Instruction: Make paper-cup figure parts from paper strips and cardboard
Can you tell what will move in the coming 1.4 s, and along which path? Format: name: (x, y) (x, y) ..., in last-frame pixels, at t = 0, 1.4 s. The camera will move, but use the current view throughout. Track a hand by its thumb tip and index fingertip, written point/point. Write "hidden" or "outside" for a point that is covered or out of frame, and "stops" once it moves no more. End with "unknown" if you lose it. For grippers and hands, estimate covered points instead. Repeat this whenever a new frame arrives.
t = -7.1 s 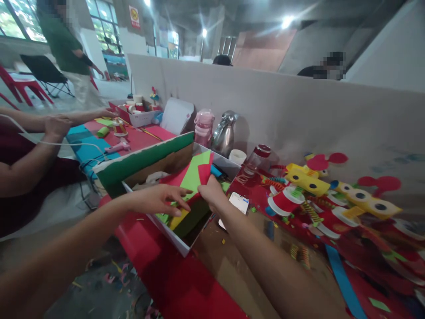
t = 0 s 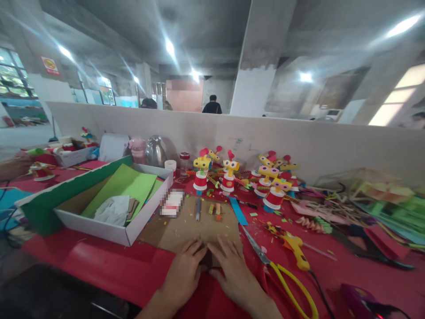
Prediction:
left hand: (197, 266)/(210, 248) (192, 257)/(209, 249)
right hand: (217, 270)/(208, 245) (215, 266)/(208, 266)

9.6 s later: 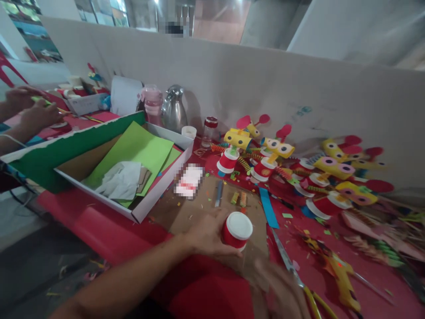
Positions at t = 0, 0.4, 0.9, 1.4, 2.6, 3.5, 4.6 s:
red and white paper cup: (236, 231) (239, 235) (248, 240) (249, 241) (255, 238) (262, 236) (269, 238)
small brown cardboard piece: (251, 261) (251, 261) (251, 261) (251, 261) (226, 237) (234, 254) (241, 259)
left hand: (241, 262)/(236, 219) (233, 250)/(242, 222) (237, 248)/(245, 222) (209, 204)/(221, 191) (239, 248)/(234, 220) (231, 265)/(243, 241) (233, 257)/(243, 224)
right hand: (241, 273)/(255, 248) (230, 240)/(248, 216) (233, 240)/(252, 227) (235, 238)/(255, 226) (239, 235)/(262, 227) (248, 232)/(267, 226) (261, 231)/(284, 225)

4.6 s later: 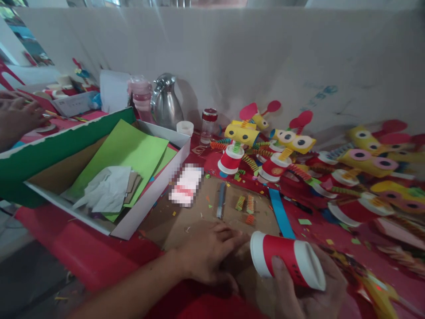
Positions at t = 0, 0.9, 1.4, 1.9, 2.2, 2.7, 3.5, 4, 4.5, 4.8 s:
red and white paper cup: (286, 260) (255, 250) (249, 255) (250, 253) (251, 253) (245, 248) (248, 250) stops
small brown cardboard piece: (249, 276) (235, 266) (235, 266) (235, 266) (244, 264) (245, 268) (252, 274) stops
black marker pen: (301, 206) (301, 206) (301, 206) (301, 206) (301, 206) (301, 206) (301, 206) (301, 206) (323, 218) (344, 229)
left hand: (239, 282)/(250, 237) (213, 215)/(224, 212) (204, 203)/(215, 196) (226, 222)/(231, 207) (261, 283)/(269, 231) (255, 265)/(262, 231) (248, 255)/(243, 215) (220, 219)/(228, 216) (212, 213)/(221, 215) (212, 213)/(221, 214)
right hand: (276, 252)/(306, 243) (246, 254)/(268, 229) (232, 265)/(261, 234) outside (251, 318)/(254, 283) (251, 315)/(251, 281) outside (341, 264)/(319, 252) (291, 206)/(295, 203) (296, 203)/(297, 201)

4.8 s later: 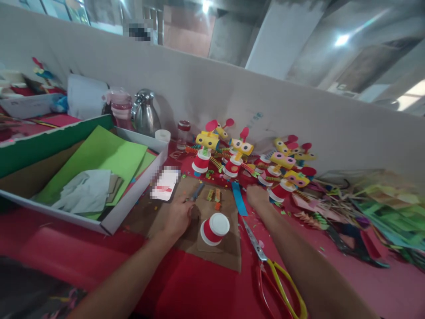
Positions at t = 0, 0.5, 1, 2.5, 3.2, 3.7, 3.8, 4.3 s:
black marker pen: (269, 199) (288, 209) (262, 219) (243, 222) (245, 234) (228, 270) (220, 276) (202, 271)
left hand: (190, 205)/(197, 206) (187, 197)/(192, 190) (227, 236)/(235, 220) (226, 236)/(231, 226) (224, 234)/(231, 226) (221, 230)/(230, 227) stops
right hand: (249, 192)/(250, 191) (278, 205)/(277, 201) (269, 214)/(267, 214) (249, 220)/(245, 220) (250, 235)/(246, 234) (229, 278)/(226, 272) (220, 283)/(216, 276) (197, 282)/(192, 273)

